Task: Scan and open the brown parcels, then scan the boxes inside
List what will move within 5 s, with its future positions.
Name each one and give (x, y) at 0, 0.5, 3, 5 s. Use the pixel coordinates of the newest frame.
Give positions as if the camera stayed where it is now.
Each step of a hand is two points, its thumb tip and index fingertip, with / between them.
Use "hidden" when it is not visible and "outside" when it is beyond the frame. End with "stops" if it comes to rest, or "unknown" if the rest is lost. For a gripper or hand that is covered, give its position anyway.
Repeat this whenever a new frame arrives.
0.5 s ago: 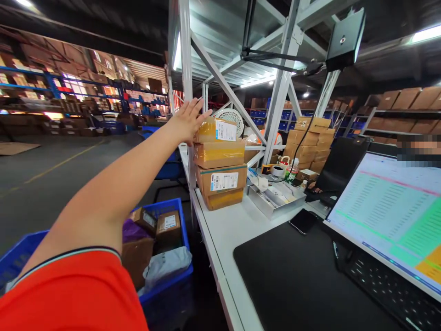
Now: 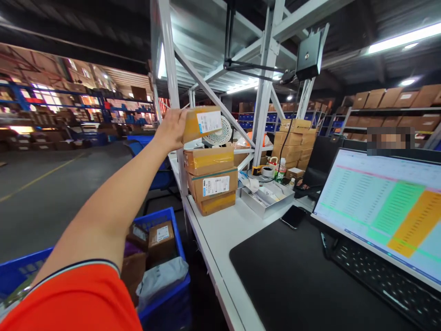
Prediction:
brown parcel with yellow tape: (202, 123) (312, 243) hidden (314, 288)
left hand: (189, 139)/(186, 109) (247, 242)/(246, 240) unknown

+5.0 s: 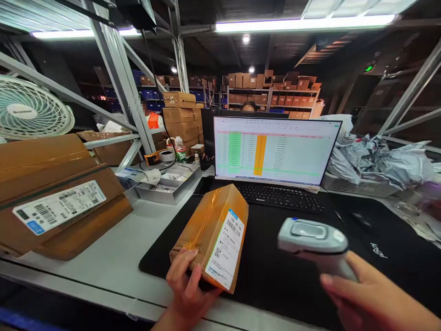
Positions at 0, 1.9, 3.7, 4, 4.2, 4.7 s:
brown parcel with yellow tape: (212, 234) hidden (220, 231) (228, 251) (234, 267) (229, 277)
gray barcode scanner: (320, 246) (426, 267) stops
black utility knife: (342, 219) (342, 219) hidden hidden (325, 210) (210, 239)
right hand: (321, 269)/(320, 268) (308, 211)/(304, 208) unknown

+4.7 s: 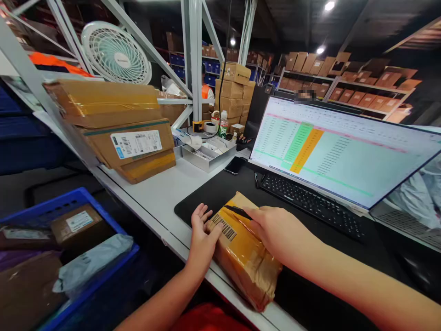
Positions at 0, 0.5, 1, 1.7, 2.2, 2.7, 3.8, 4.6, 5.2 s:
brown parcel with yellow tape: (245, 250) (248, 243) (252, 241) (255, 239) (259, 248) (235, 256) hidden (221, 208) (223, 207)
black utility knife: (238, 211) (283, 256) (321, 263) (307, 241) (290, 221) (291, 224) (296, 252) (266, 205) (263, 209)
light blue product box: hidden hidden hidden hidden hidden (240, 244) hidden (222, 194) (223, 194)
left hand: (221, 220)/(204, 205) (220, 221)/(221, 204) (250, 257)/(249, 226) (262, 247)/(244, 237) (254, 237)/(236, 241) (233, 280)/(233, 234) unknown
right hand: (257, 224)/(245, 215) (333, 295)/(293, 264) (352, 280)/(330, 261) (334, 254)/(312, 239) (275, 241)/(274, 224) (281, 233)/(277, 226) (292, 253)/(283, 248) (275, 210)/(272, 202) (273, 214)/(270, 205)

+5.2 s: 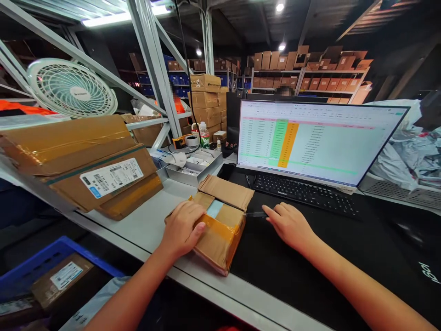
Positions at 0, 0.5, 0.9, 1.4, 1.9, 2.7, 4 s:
brown parcel with yellow tape: (217, 223) (218, 222) (215, 227) (195, 264) (166, 283) (180, 299) (192, 227)
black utility knife: (258, 214) (243, 214) (246, 215) (265, 193) (231, 213) (228, 232) (264, 181)
light blue product box: (215, 210) (215, 212) (212, 217) (199, 246) (164, 263) (178, 292) (191, 218)
left hand: (205, 223)/(206, 219) (192, 230)/(198, 220) (174, 243)/(190, 228) (185, 231)/(187, 211) (192, 225)/(196, 227) (201, 230)/(199, 234) (177, 187)/(173, 185)
right hand: (270, 216)/(265, 208) (254, 220)/(253, 216) (256, 221)/(256, 221) (274, 196)/(268, 194) (241, 210)/(231, 207) (240, 229)/(231, 224) (268, 185)/(264, 178)

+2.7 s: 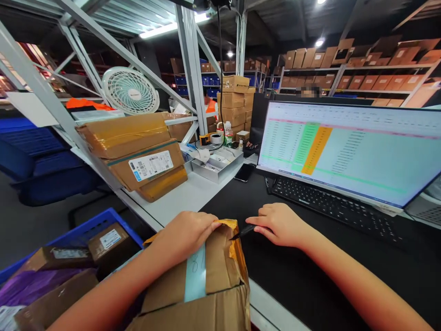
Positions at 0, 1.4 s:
brown parcel with yellow tape: (196, 280) (210, 219)
black utility knife: (245, 231) (287, 186)
light blue product box: (196, 274) (210, 211)
left hand: (220, 224)/(217, 227) (201, 180)/(198, 178)
right hand: (256, 230)/(248, 224) (291, 191)/(287, 182)

